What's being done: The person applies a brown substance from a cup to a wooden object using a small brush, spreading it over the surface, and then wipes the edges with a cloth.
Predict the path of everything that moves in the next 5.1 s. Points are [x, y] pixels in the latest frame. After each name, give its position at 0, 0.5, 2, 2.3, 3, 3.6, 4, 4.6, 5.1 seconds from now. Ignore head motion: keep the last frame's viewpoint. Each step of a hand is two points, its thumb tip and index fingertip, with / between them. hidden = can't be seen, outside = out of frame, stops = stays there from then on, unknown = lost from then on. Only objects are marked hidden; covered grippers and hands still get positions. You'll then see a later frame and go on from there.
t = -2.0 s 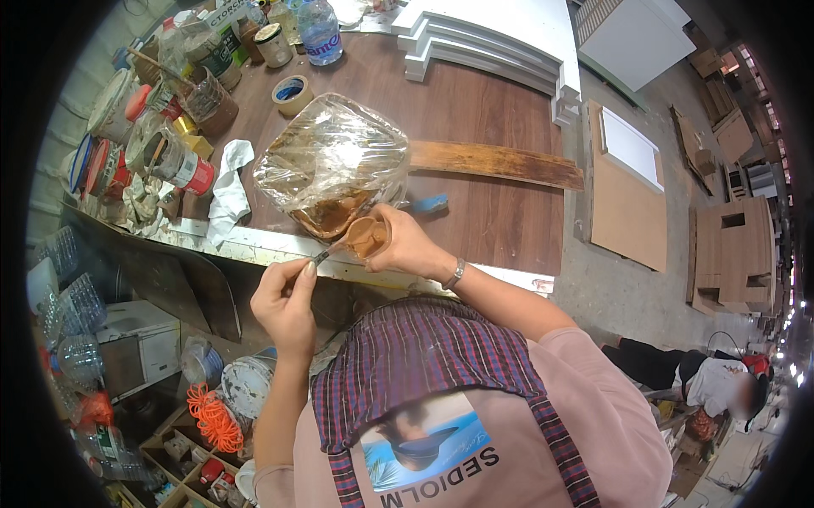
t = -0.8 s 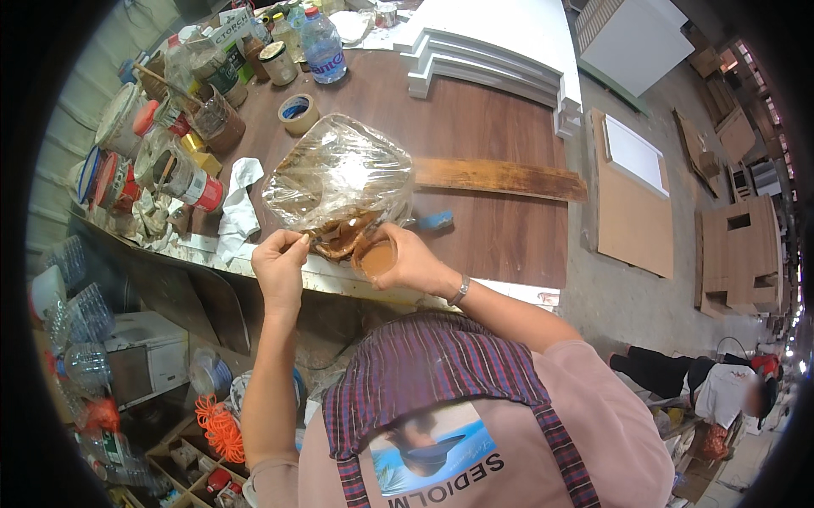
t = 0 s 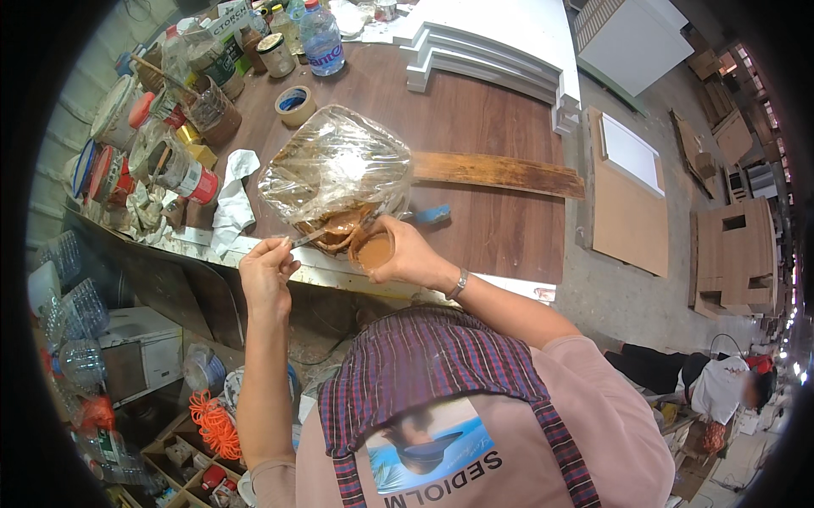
metal spoon: [315, 235] [338, 253] [355, 270] [353, 269] [313, 248] [314, 228] [315, 232] [313, 229] [317, 235]
left hand: [286, 240]/[286, 242] [309, 267]/[308, 266] [336, 304]/[338, 294] [334, 299]/[337, 289] [280, 264]/[282, 266] [296, 225]/[293, 228] [300, 232]/[298, 234] [294, 230]/[296, 233] [285, 240]/[285, 241]

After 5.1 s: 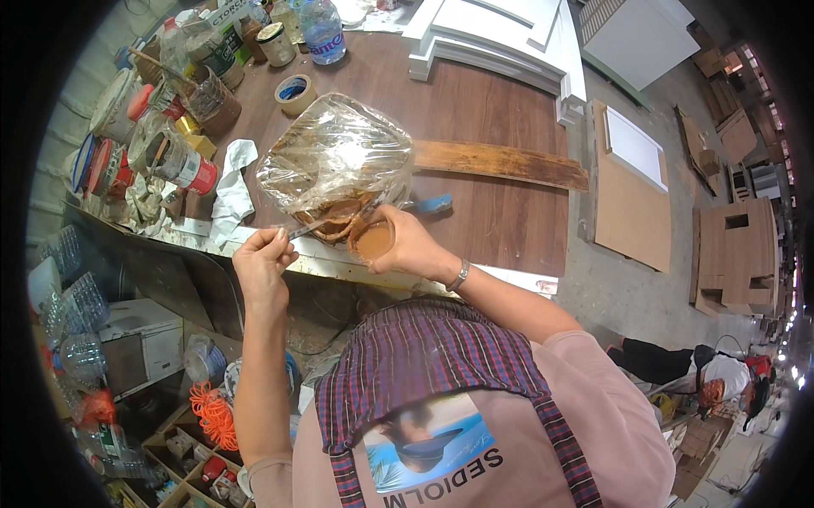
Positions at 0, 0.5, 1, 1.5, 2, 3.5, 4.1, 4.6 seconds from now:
metal spoon: [315, 225] [318, 234] [346, 249] [341, 253] [343, 253] [312, 222] [313, 225] [323, 237]
left hand: [284, 230]/[283, 231] [282, 243]/[285, 245] [319, 279]/[318, 273] [316, 295]/[315, 285] [324, 289]/[323, 280] [296, 216]/[297, 223] [281, 229]/[283, 231] [286, 247]/[287, 249]

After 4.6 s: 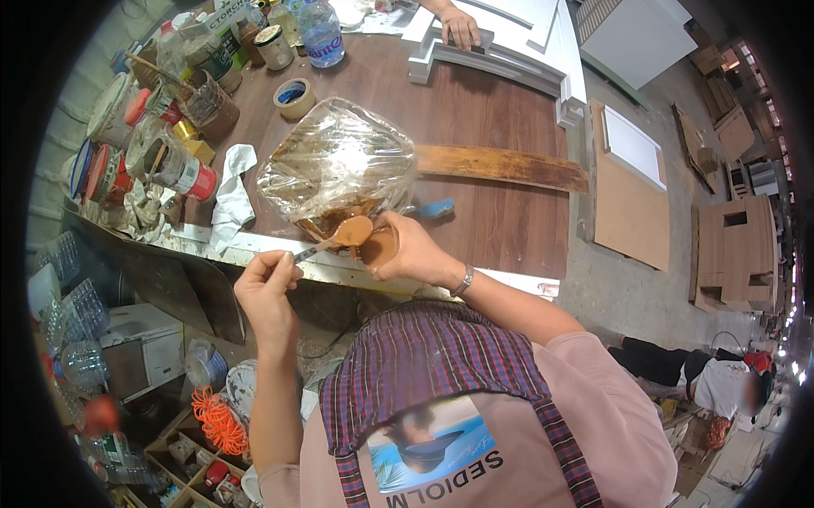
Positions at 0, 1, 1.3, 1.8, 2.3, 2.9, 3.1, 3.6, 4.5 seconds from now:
metal spoon: [326, 244] [355, 261] [354, 261] [354, 261] [356, 265] [357, 262] [356, 262] [357, 265] [339, 255]
left hand: [289, 255]/[289, 257] [332, 289]/[337, 284] [332, 290]/[338, 285] [334, 291]/[337, 285] [340, 293]/[339, 287] [341, 291]/[340, 286] [339, 292]/[340, 287] [337, 294]/[341, 289] [301, 267]/[304, 269]

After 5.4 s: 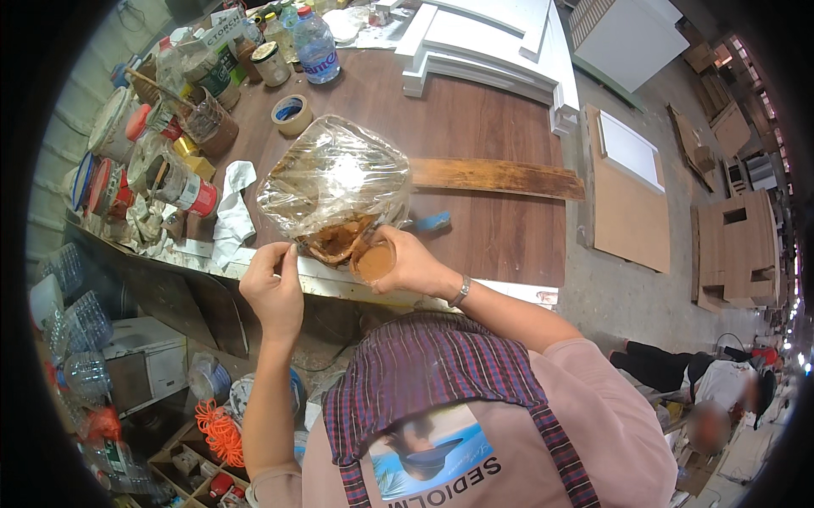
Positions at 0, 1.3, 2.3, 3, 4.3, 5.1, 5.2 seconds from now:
metal spoon: [310, 246] [319, 250] [347, 278] [351, 276] [332, 268] [319, 241] [320, 240]
left hand: [291, 248]/[288, 250] [284, 259]/[285, 261] [328, 317]/[327, 308] [334, 308]/[333, 301] [293, 284]/[295, 284] [301, 241]/[300, 244] [304, 241]/[304, 245]

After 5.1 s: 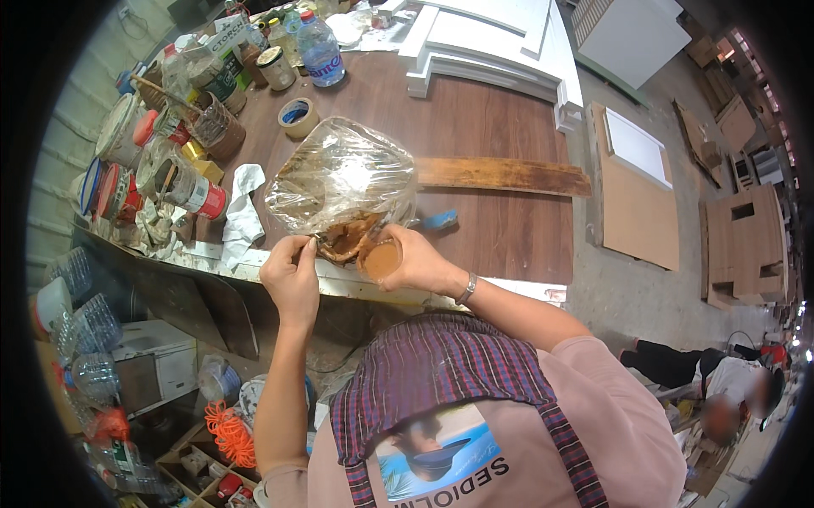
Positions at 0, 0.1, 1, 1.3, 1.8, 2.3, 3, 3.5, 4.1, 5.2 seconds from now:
metal spoon: [327, 240] [327, 239] [325, 245] [326, 250] [353, 271] [356, 275] [362, 274] [359, 272] [359, 277] [315, 248]
left hand: [308, 240]/[308, 243] [312, 240]/[312, 244] [294, 251]/[295, 254] [292, 259]/[294, 261] [331, 295]/[330, 291] [340, 304]/[342, 297] [337, 302]/[339, 299] [335, 302]/[342, 297] [340, 304]/[343, 298] [284, 255]/[287, 258]

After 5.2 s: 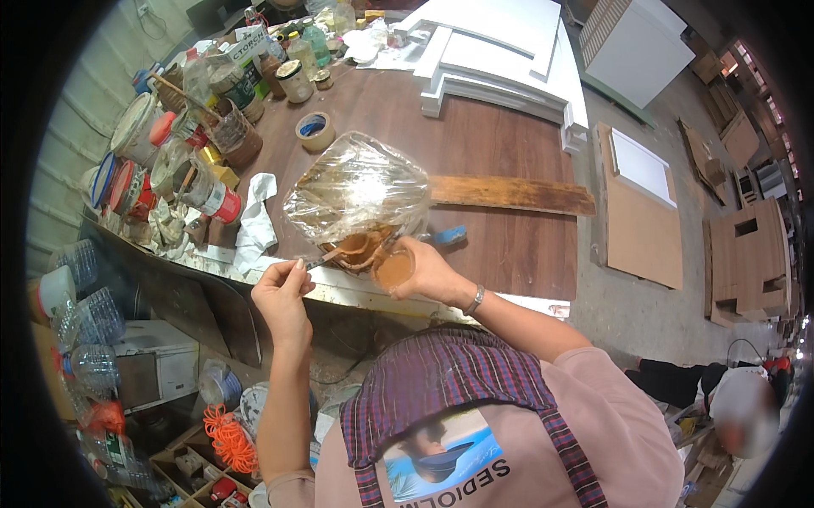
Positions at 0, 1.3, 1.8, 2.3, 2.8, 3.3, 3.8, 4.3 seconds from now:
metal spoon: [331, 255] [336, 245] [337, 251] [347, 258] [367, 278] [370, 284] [372, 280] [362, 267]
left hand: [300, 260]/[302, 263] [322, 243]/[324, 249] [308, 255]/[309, 257] [310, 265]/[312, 266] [350, 302]/[350, 297] [355, 316]/[354, 307] [358, 312]/[358, 302] [327, 279]/[329, 279]

